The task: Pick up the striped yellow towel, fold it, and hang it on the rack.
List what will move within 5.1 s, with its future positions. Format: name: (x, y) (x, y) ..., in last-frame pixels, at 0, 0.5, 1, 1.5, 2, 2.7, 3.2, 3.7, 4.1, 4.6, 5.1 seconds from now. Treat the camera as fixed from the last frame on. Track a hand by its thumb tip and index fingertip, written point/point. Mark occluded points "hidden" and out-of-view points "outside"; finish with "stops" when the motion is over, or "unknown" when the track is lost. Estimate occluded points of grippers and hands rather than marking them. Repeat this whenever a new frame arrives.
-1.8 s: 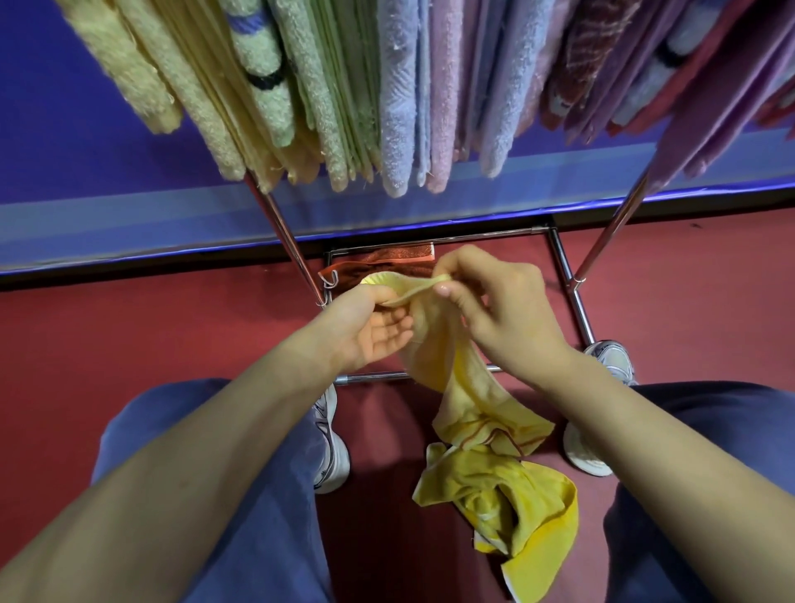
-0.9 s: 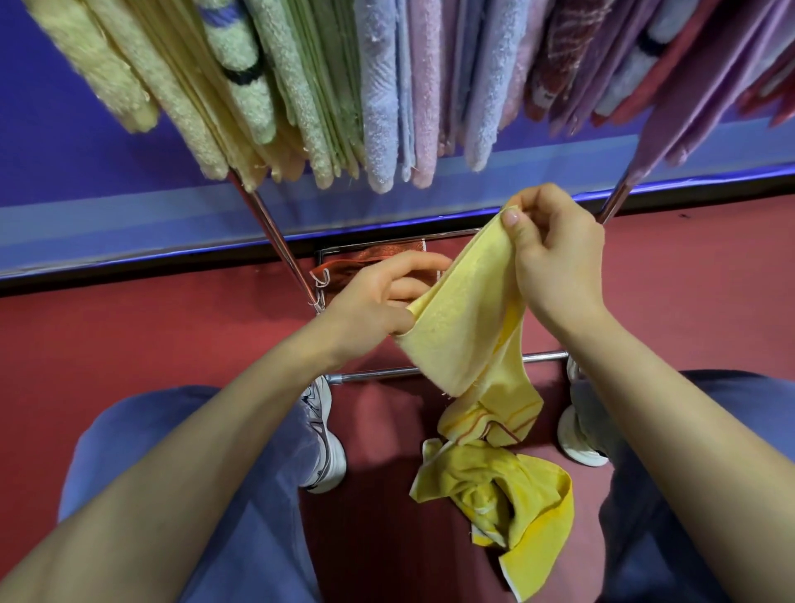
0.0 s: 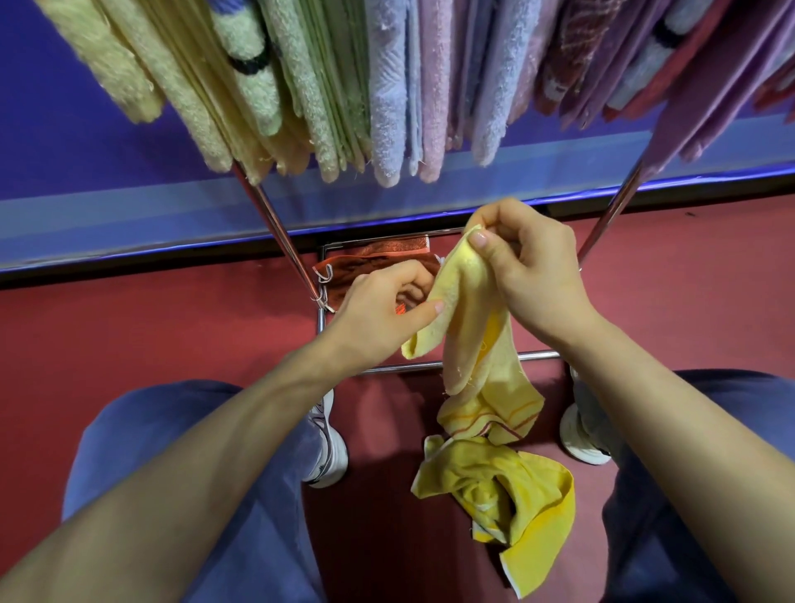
pale yellow towel with orange stripes: (478, 338) (471, 334) (446, 371) (452, 378) (460, 395) (493, 400) (491, 394) (483, 367) (494, 377) stops
left hand: (439, 306)/(432, 299) (436, 289)/(408, 311) (393, 273)/(413, 270) (401, 281)/(418, 279) (416, 291)/(434, 290) (417, 304)/(411, 323) (418, 308)/(439, 312) (427, 295)/(440, 288) (467, 314)/(464, 281) (474, 324)/(463, 300) (478, 313)/(467, 305)
right hand: (477, 233)/(472, 237) (491, 226)/(486, 228) (425, 305)/(428, 298) (424, 324)/(417, 306) (432, 345)/(419, 334) (460, 358)/(460, 346) (461, 345)/(469, 327) (491, 315)/(488, 287) (487, 318)/(489, 286) (484, 323)/(487, 287) (489, 319)/(479, 290)

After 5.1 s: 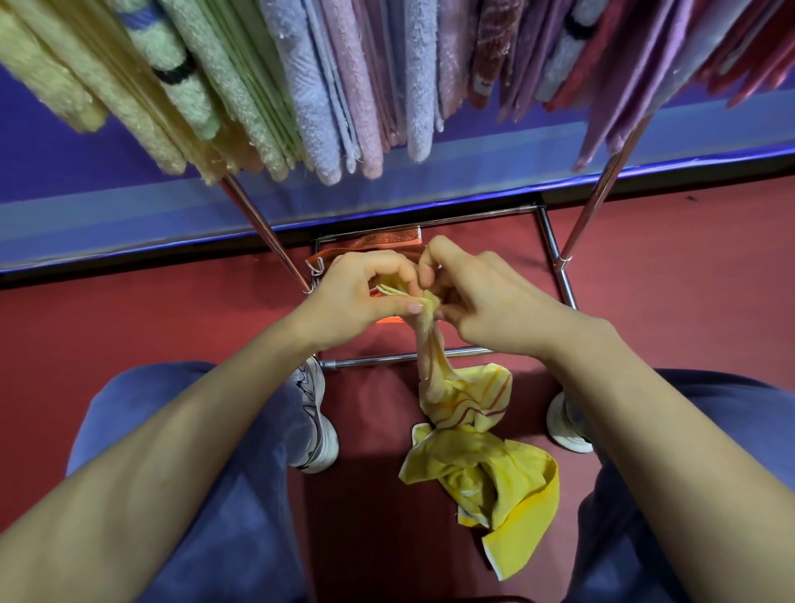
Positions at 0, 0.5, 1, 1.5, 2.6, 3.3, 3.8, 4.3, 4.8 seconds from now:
pale yellow towel with orange stripes: (440, 367) (440, 366) (440, 367) (447, 369) (457, 483) outside (443, 452) (409, 449) (396, 275)
right hand: (442, 311)/(429, 282) (438, 312)/(433, 283) (452, 296)/(441, 277) (417, 317)/(432, 277) unknown

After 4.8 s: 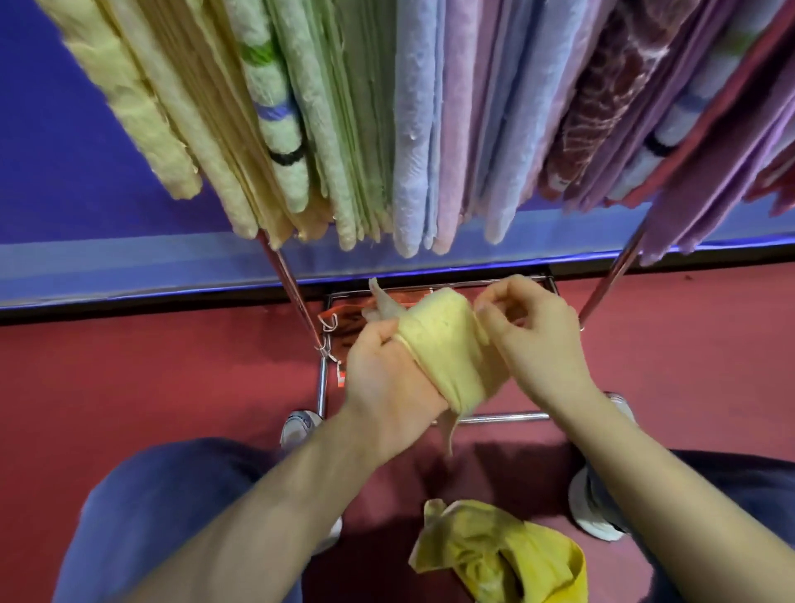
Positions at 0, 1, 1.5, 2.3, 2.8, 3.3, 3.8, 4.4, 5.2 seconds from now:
pale yellow towel with orange stripes: (450, 346) (438, 320) (452, 440) (466, 423) (450, 429) (492, 420) (490, 430) (480, 425) (484, 471)
left hand: (407, 322)/(462, 307) (420, 301)/(459, 314) (457, 410)/(469, 397) (459, 379)/(459, 389) (444, 377)/(445, 386) (458, 439)/(441, 466) (467, 392)/(466, 405) (474, 409)/(452, 389) (473, 463)/(469, 453)
right hand: (477, 309)/(479, 311) (424, 383)/(418, 391) (482, 379)/(424, 369) (476, 366)/(468, 368) (454, 378)/(467, 394) (457, 367)/(490, 383) (474, 368)/(511, 362) (464, 357)/(474, 346) (471, 374)/(470, 362)

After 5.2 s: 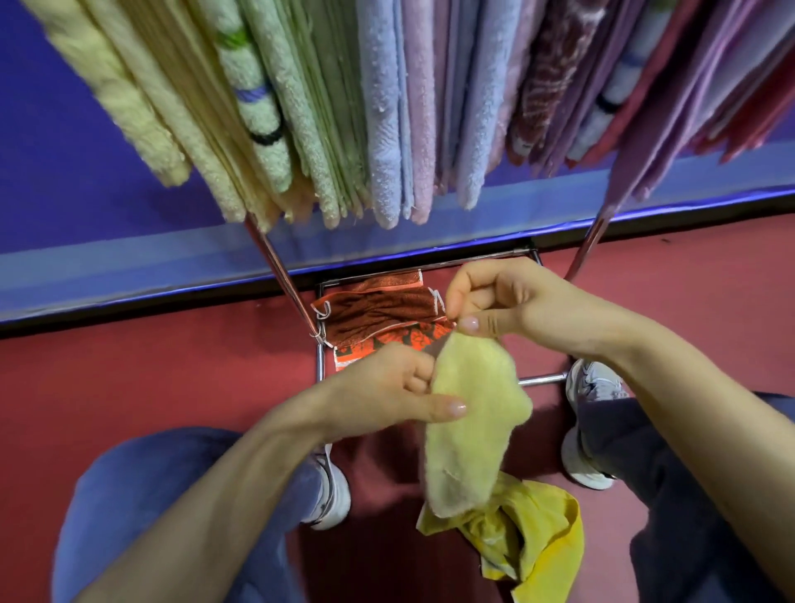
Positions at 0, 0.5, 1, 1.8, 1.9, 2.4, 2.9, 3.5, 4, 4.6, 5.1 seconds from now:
pale yellow towel with orange stripes: (472, 416) (490, 269) (487, 234) (477, 24) outside (514, 150) (497, 4) outside outside outside outside
left hand: (461, 410)/(459, 405) (498, 317)/(549, 246) (563, 156)/(610, 119) unknown
right hand: (455, 331)/(453, 321) (589, 250)/(610, 229) (628, 200)/(679, 169) (524, 141)/(617, 29) (596, 26)/(619, 22) unknown

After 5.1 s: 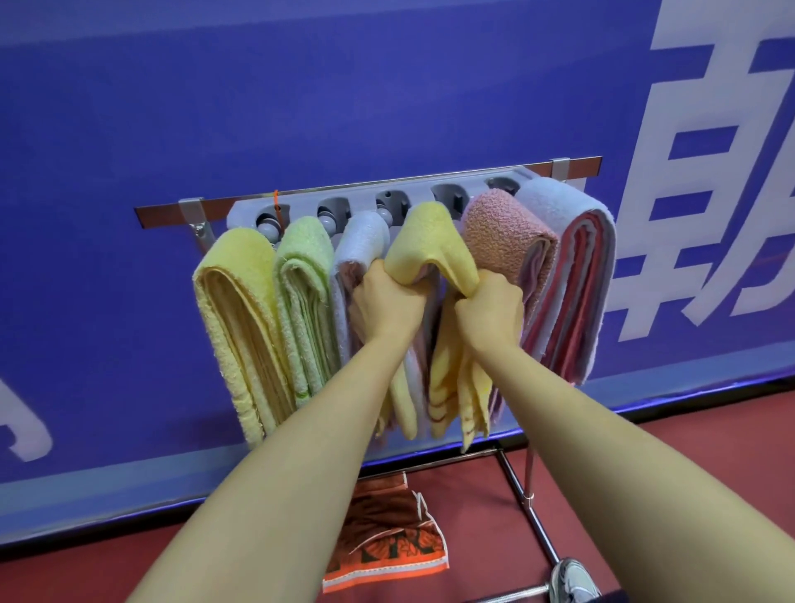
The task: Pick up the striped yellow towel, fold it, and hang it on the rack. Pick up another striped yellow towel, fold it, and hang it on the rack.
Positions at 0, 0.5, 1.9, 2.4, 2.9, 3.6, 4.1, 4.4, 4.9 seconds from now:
pale yellow towel with orange stripes: (447, 305) (428, 305) (465, 319) (446, 299) (452, 381) stops
left hand: (428, 264)/(403, 274) (420, 295)/(420, 290) (397, 199)/(414, 193) (423, 332)/(409, 304) outside outside outside outside (417, 602)/(407, 602)
right hand: (473, 300)/(466, 286) (406, 335)/(442, 297) (466, 224)/(456, 213) (441, 332)/(443, 313) outside outside outside outside (491, 487)/(513, 492)

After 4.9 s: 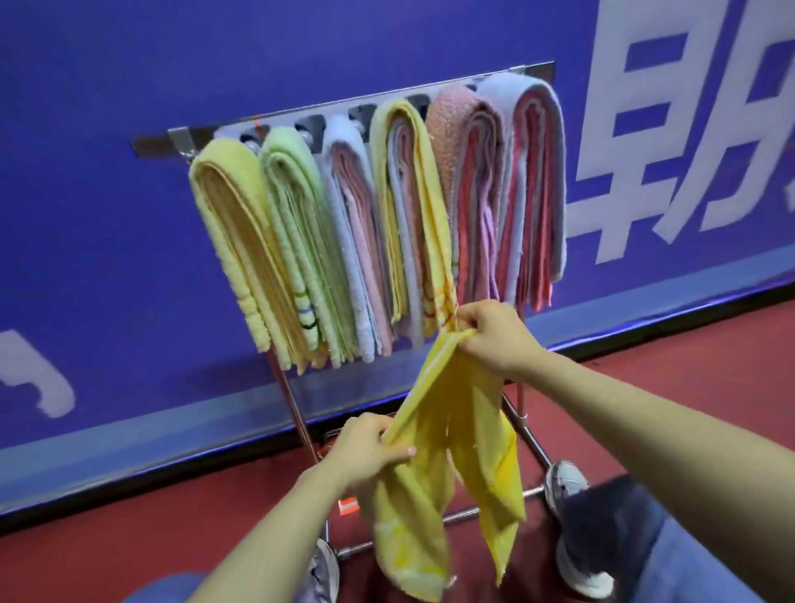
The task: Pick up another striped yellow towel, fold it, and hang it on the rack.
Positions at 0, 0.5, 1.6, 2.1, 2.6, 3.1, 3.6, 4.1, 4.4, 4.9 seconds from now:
bright yellow towel with white trim: (447, 448) (433, 473) (398, 515) (393, 532) (396, 380) (393, 548) (404, 502) (373, 459) (362, 451) (375, 478)
left hand: (414, 454)/(405, 454) (371, 471)/(367, 462) (390, 424)/(400, 419) (377, 492)/(353, 489) (292, 324)/(288, 329) (355, 481)/(350, 493) (385, 437)/(383, 444) (341, 405)/(342, 404) (343, 396)/(348, 403) (353, 418)/(358, 396)
right hand: (466, 340)/(483, 334) (451, 359)/(449, 367) (403, 447)/(381, 415) (459, 402)/(465, 405) (483, 282)/(480, 292) (467, 438)/(482, 448) (434, 472)/(438, 478) (386, 449)/(391, 453) (379, 485)/(376, 474) outside

